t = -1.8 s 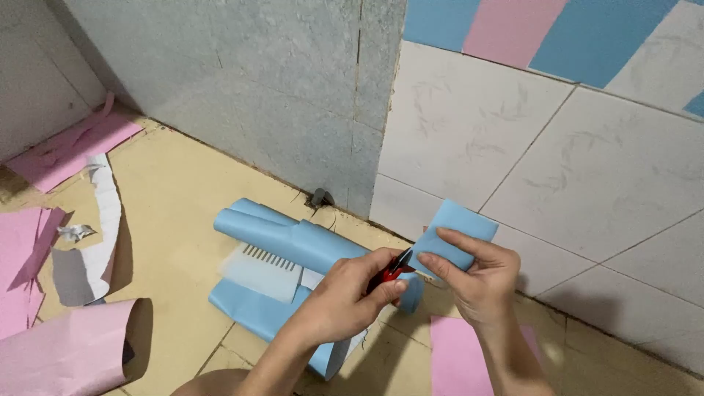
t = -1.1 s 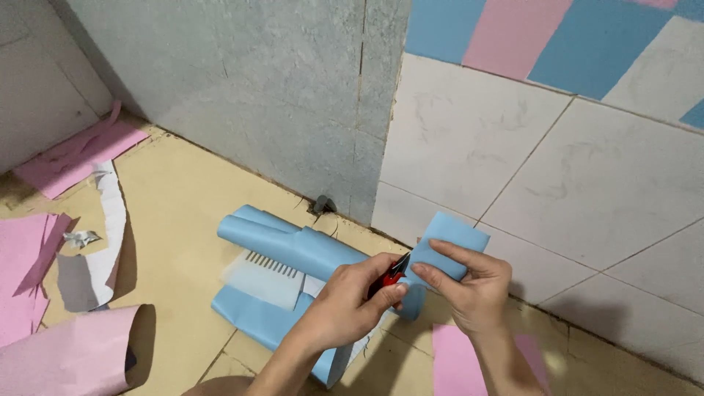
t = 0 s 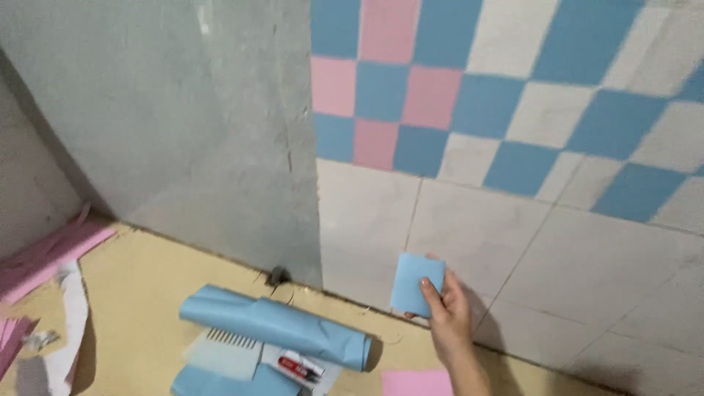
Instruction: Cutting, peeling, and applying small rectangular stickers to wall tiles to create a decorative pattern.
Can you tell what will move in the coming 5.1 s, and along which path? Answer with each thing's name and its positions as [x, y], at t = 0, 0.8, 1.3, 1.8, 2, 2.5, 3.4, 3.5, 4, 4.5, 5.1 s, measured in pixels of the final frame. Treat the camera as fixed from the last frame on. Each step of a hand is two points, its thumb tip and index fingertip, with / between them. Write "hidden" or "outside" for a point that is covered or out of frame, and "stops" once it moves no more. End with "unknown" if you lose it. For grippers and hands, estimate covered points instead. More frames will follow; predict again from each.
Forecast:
small blue sticker with white backing: [417, 284] [423, 289] [367, 316] [348, 280] [341, 282] [331, 276] [338, 295] [339, 297] [335, 306] [346, 302] [340, 318]
right hand: [424, 280]/[428, 257] [434, 282]/[431, 275] [384, 299]/[398, 289] [362, 302]/[367, 296] [368, 293]/[364, 293] [342, 272]/[342, 274] [339, 276]/[338, 281] [339, 282]/[341, 284] [349, 275]/[350, 280] [360, 274]/[359, 278] [352, 289]/[352, 288]

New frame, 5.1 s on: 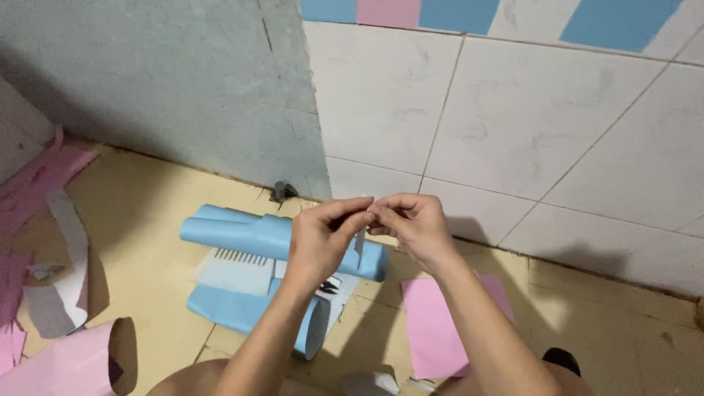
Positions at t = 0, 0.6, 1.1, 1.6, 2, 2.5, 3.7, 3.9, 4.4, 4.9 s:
small blue sticker with white backing: [360, 240] [360, 244] [361, 240] [358, 256] [358, 257] [357, 254] [367, 226] [369, 215] [369, 215] [369, 248]
left hand: [373, 214]/[370, 198] [372, 227]/[365, 210] [362, 225]/[367, 211] [367, 226]/[367, 217] [365, 224]/[364, 219] [364, 222]/[362, 220] [377, 230]/[372, 222] [375, 229]/[371, 220] [372, 227]/[373, 217] [373, 228]/[375, 213]
right hand: [370, 206]/[370, 205] [368, 215]/[368, 219] [368, 219]/[368, 221] [368, 217]/[363, 225] [371, 215]/[365, 226] [372, 218]/[366, 223] [385, 218]/[385, 226] [384, 219]/[387, 227] [385, 215]/[389, 219] [385, 224]/[385, 216]

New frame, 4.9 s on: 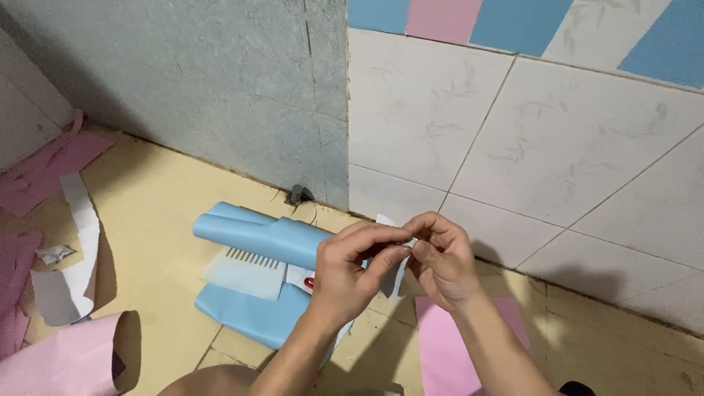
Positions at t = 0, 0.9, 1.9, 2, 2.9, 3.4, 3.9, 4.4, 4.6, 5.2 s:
small blue sticker with white backing: [395, 264] [398, 277] [401, 286] stops
left hand: [404, 245]/[408, 230] [402, 241]/[407, 226] [412, 250]/[411, 234] [414, 251]/[413, 233] [415, 255]/[409, 245] [414, 253]/[410, 242] [412, 251]/[410, 240] [414, 253]/[412, 244] [413, 254]/[408, 238] [409, 251]/[404, 238]
right hand: [411, 240]/[409, 231] [407, 224]/[399, 232] [413, 231]/[408, 245] [415, 229]/[409, 247] [420, 241]/[406, 253] [414, 233]/[413, 249] [411, 235]/[413, 250] [418, 230]/[420, 252] [413, 229]/[417, 252] [408, 227]/[402, 247]

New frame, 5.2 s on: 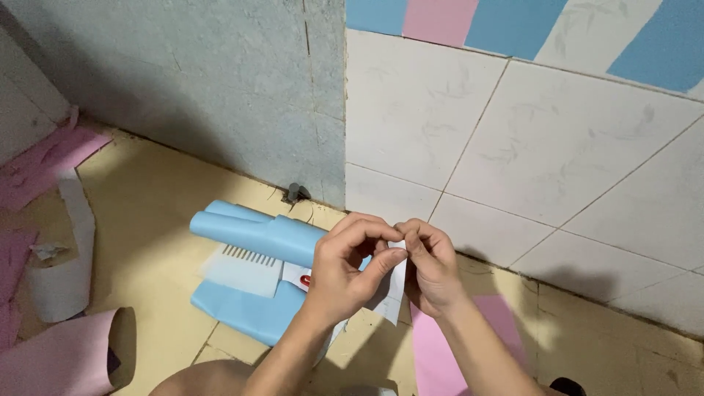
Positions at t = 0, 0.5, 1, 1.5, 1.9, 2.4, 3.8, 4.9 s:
small blue sticker with white backing: [392, 287] [388, 289] [384, 266] [400, 246] [390, 239] [410, 235] [388, 249] [427, 216]
red thread snips: [306, 280] [306, 280] [306, 280] [306, 280] [306, 280] [306, 280] [306, 280] [329, 294]
left hand: [402, 249]/[398, 236] [400, 250]/[397, 245] [400, 243]/[385, 229] [387, 234]/[386, 236] [371, 229]/[373, 233] [409, 255]/[411, 227] [356, 234]/[360, 237] [321, 296]/[328, 293]
right hand: [402, 226]/[396, 246] [406, 233]/[395, 254] [408, 239]/[409, 248] [428, 211]/[424, 194] [468, 194]/[468, 182] [416, 239]/[417, 235] [441, 219]/[398, 234] [409, 237]/[426, 200]

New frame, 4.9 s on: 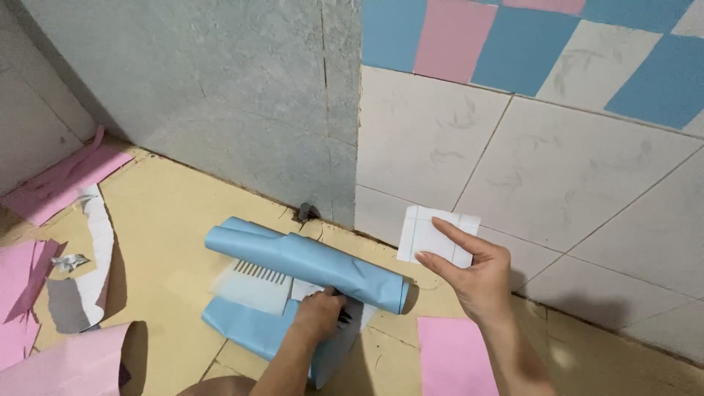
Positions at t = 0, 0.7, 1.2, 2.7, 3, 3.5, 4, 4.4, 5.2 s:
small blue sticker with white backing: [438, 238] [459, 226] [449, 232] [437, 236] [435, 238] [432, 239] [425, 242] [409, 260] [420, 253]
red thread snips: [339, 312] [415, 276] [400, 269] [391, 263] [388, 262] [387, 256] [372, 244] [345, 243] [361, 269]
left hand: [330, 315]/[337, 312] [415, 286]/[416, 270] [400, 279]/[405, 261] [393, 275]/[396, 260] [392, 272]/[396, 257] [392, 270]/[395, 255] [381, 257]/[379, 232] [373, 242]/[374, 240] [378, 283]/[378, 288]
right hand: [420, 257]/[437, 222] [438, 241]/[462, 210] [426, 247]/[448, 216] [415, 253]/[432, 222] [413, 255]/[429, 223] [411, 257]/[426, 226] [401, 266]/[422, 225] [395, 284]/[404, 242] [448, 246]/[455, 225]

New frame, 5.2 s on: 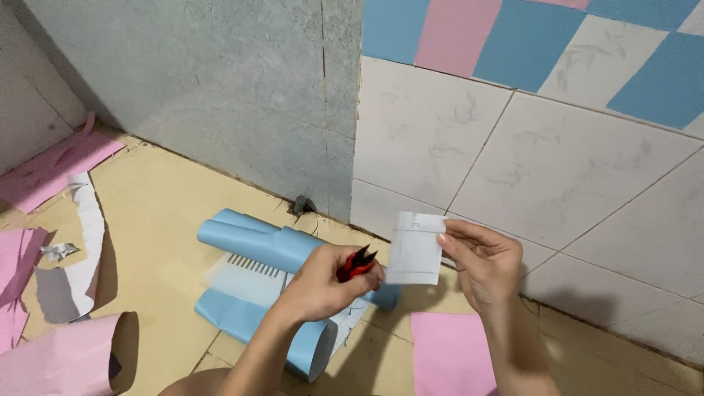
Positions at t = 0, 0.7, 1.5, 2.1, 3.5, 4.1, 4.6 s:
small blue sticker with white backing: [416, 249] [403, 262] [401, 255] [398, 249] [394, 297] [395, 300] [394, 311]
red thread snips: [356, 264] [351, 253] [350, 264] [347, 255] [369, 281] stops
left hand: [372, 278]/[372, 283] [375, 258]/[364, 274] [365, 266]/[379, 274] [375, 253]/[376, 243] [393, 268]/[394, 261] [394, 268]/[399, 261] [404, 273]/[406, 268]
right hand: [443, 241]/[451, 221] [430, 254]/[442, 219] [425, 251]/[422, 203] [411, 258]/[418, 217] [406, 256]/[399, 261] [405, 258]/[400, 267] [410, 262]/[400, 273]

